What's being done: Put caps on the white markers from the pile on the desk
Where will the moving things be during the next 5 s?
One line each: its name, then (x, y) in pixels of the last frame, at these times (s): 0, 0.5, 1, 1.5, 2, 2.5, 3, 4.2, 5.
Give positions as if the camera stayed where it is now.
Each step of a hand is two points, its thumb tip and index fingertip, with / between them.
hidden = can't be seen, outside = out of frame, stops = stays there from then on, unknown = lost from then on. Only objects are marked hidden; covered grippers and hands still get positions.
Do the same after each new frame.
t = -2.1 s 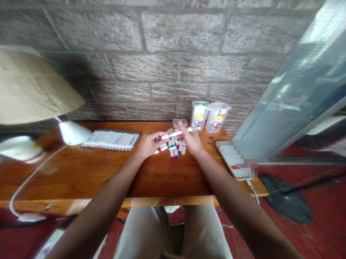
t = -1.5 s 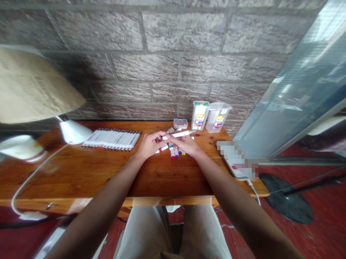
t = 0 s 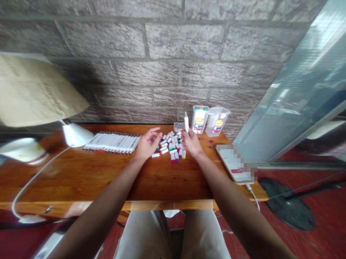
white marker: (187, 124) (187, 126) (187, 128) (186, 128) (185, 128) (183, 132) (184, 132) (179, 134) (179, 131)
right hand: (181, 130)/(183, 132) (184, 124)/(182, 129) (188, 122)/(183, 128) (187, 121)/(182, 130) (187, 122)/(178, 128) (184, 123)/(180, 135) (185, 121)/(180, 134) (176, 131)/(176, 132) (179, 127)/(172, 135)

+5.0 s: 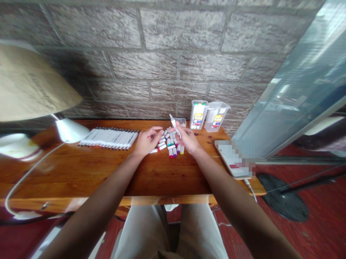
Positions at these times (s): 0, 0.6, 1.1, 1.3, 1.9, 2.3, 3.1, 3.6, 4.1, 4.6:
white marker: (176, 127) (173, 129) (172, 129) (172, 128) (173, 129) (174, 127) (172, 129) (174, 129) (172, 129) (169, 133)
right hand: (176, 123)/(170, 132) (174, 124)/(171, 136) (173, 125)/(173, 139) (173, 126)/(171, 138) (174, 126)/(167, 134) (174, 125)/(173, 138) (173, 127)/(168, 132) (170, 131)/(173, 142) (169, 131)/(169, 137) (167, 133)/(166, 139)

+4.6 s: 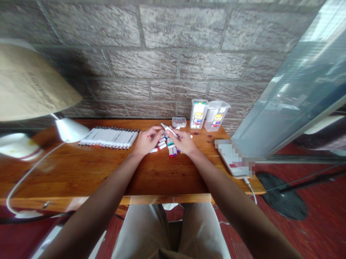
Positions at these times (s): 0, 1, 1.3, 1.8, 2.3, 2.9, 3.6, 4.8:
white marker: (170, 131) (172, 127) (177, 124) (181, 122) (184, 126) (174, 136) (169, 135) (172, 134)
right hand: (168, 131)/(167, 137) (173, 125)/(172, 136) (178, 119)/(176, 133) (181, 118)/(176, 121) (174, 123)/(183, 135) (165, 132)/(171, 144) (159, 139)/(162, 143) (164, 139)/(166, 139)

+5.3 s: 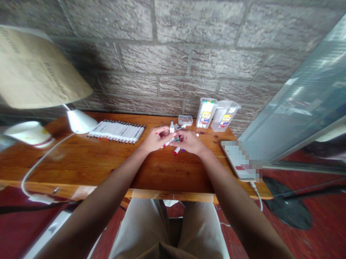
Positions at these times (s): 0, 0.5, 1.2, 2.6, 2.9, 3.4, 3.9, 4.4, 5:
white marker: (172, 132) (171, 130) (172, 130) (177, 134) (178, 134) (178, 129) (178, 130) (178, 134) (186, 137)
white cap with purple end: hidden hidden hidden (186, 119) (186, 121) (181, 121) (180, 122) (183, 127) (195, 125)
left hand: (175, 135)/(170, 139) (174, 133)/(172, 135) (176, 137)/(175, 136) (178, 141)/(176, 142) (178, 142)/(175, 143) (177, 140)/(176, 140) (178, 142)/(176, 143) (178, 144)/(175, 144) (181, 143)/(179, 140)
right hand: (171, 143)/(173, 140) (182, 139)/(177, 139) (179, 131)/(179, 130) (191, 116)/(190, 116) (189, 118)/(188, 115) (177, 130)/(176, 125) (180, 126)/(175, 121) (187, 118)/(176, 130) (203, 112)/(191, 131)

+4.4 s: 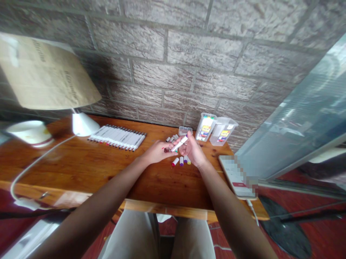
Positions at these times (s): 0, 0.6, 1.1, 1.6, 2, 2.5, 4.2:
white marker: (179, 145) (186, 149) (189, 147) (195, 146) (195, 146) (194, 147) hidden
white cap with purple end: (184, 139) (196, 138) (196, 138) (203, 138) (203, 138) (200, 138) hidden
right hand: (189, 130)/(177, 141) (205, 126)/(192, 143) (201, 128)/(193, 144) (209, 126)/(199, 140) (208, 126)/(198, 138) (204, 126)/(191, 137) outside

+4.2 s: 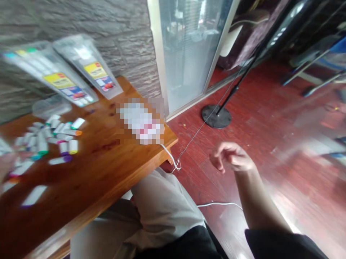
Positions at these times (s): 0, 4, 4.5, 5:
white cap with red end: hidden hidden (198, 180) (157, 172)

